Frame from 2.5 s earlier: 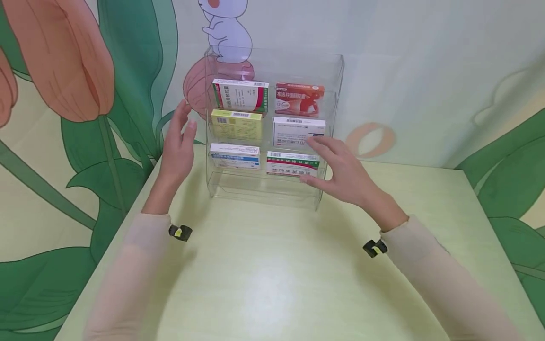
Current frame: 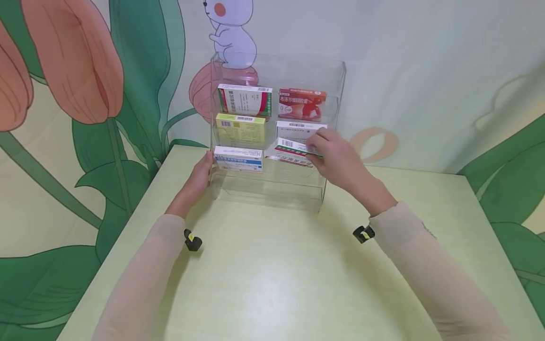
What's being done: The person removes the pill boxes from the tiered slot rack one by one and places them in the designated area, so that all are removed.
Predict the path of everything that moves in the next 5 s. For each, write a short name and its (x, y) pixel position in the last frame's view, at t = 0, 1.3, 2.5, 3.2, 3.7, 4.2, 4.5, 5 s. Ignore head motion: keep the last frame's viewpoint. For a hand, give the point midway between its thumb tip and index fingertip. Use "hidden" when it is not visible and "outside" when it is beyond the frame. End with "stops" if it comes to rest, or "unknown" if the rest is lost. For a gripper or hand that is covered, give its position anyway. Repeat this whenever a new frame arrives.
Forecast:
white, magenta and green pill box: (295, 153) (373, 151) (353, 185) (349, 190) stops
right hand: (306, 155) (376, 157) (355, 188) (354, 190) (353, 190) (353, 191) (353, 190) (363, 158)

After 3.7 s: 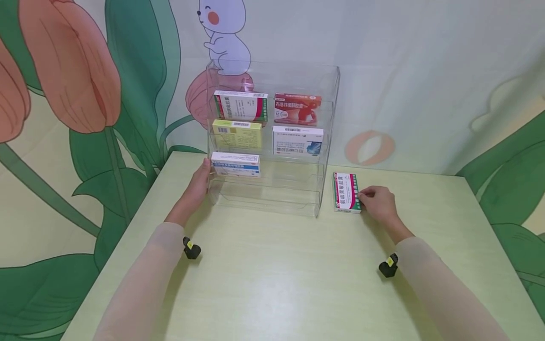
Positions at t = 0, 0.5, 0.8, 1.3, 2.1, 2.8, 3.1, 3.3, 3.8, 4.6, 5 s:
right hand: (352, 193) (352, 193) (352, 192) (360, 161) (271, 154) (244, 165) stops

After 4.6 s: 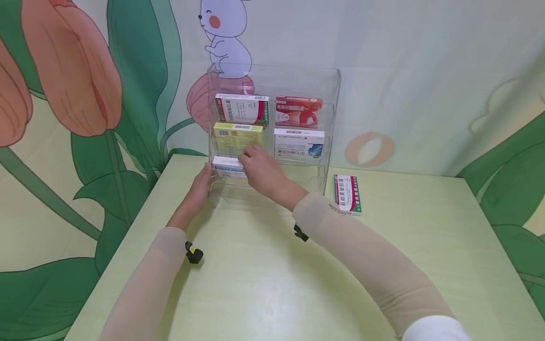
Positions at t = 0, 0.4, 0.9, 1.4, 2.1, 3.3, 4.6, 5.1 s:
white pill box with blue stripe and orange edge: (235, 168) (235, 167) (240, 161) (262, 153) (297, 149) (389, 162) (382, 196) (381, 196)
right hand: (245, 166) (244, 166) (251, 162) (277, 154) (311, 155) (392, 168) (385, 197) (384, 198)

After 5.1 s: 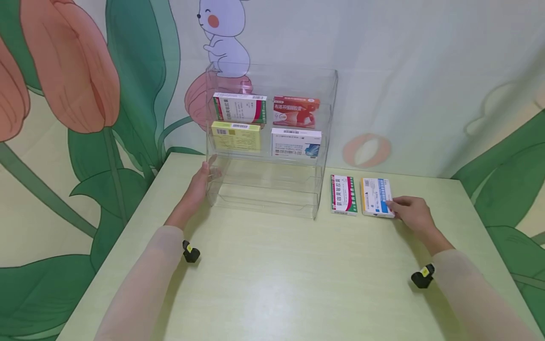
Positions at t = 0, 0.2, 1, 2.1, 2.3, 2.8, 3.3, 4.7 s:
white pill box with blue picture: (296, 143) (296, 143) (296, 143) (296, 143) (296, 143) (293, 143) (294, 144) (300, 122)
right hand: (380, 198) (380, 199) (380, 195) (299, 142) (294, 141) (294, 140) (295, 141) (309, 124)

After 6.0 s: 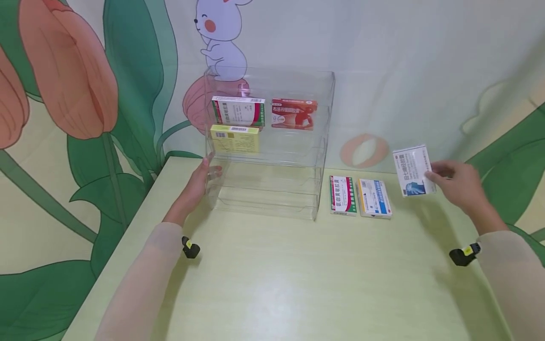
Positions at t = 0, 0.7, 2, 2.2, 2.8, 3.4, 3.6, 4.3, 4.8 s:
white pill box with blue picture: (414, 171) (413, 199) (408, 203) (407, 203) stops
yellow pill box: (235, 139) (235, 139) (235, 139) (235, 139) (235, 139) (235, 139) (235, 139) (240, 137) (247, 140)
right hand: (415, 169) (414, 196) (411, 200) (410, 196) (350, 154) (265, 143) (252, 140) (247, 144) (255, 141)

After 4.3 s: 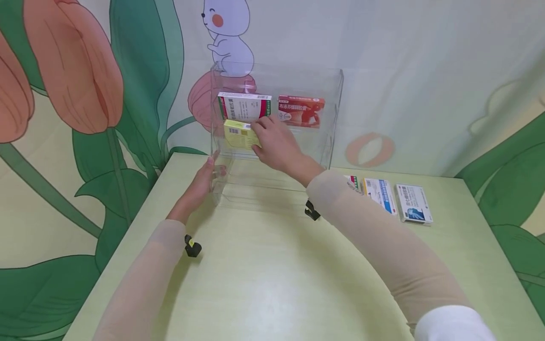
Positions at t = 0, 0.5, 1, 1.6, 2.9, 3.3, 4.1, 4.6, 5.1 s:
yellow pill box: (245, 134) (253, 138) (291, 126) (353, 163) (353, 238) stops
right hand: (253, 141) (261, 139) (308, 136) (361, 165) (356, 234) (357, 235) (359, 217) (338, 143) (306, 110)

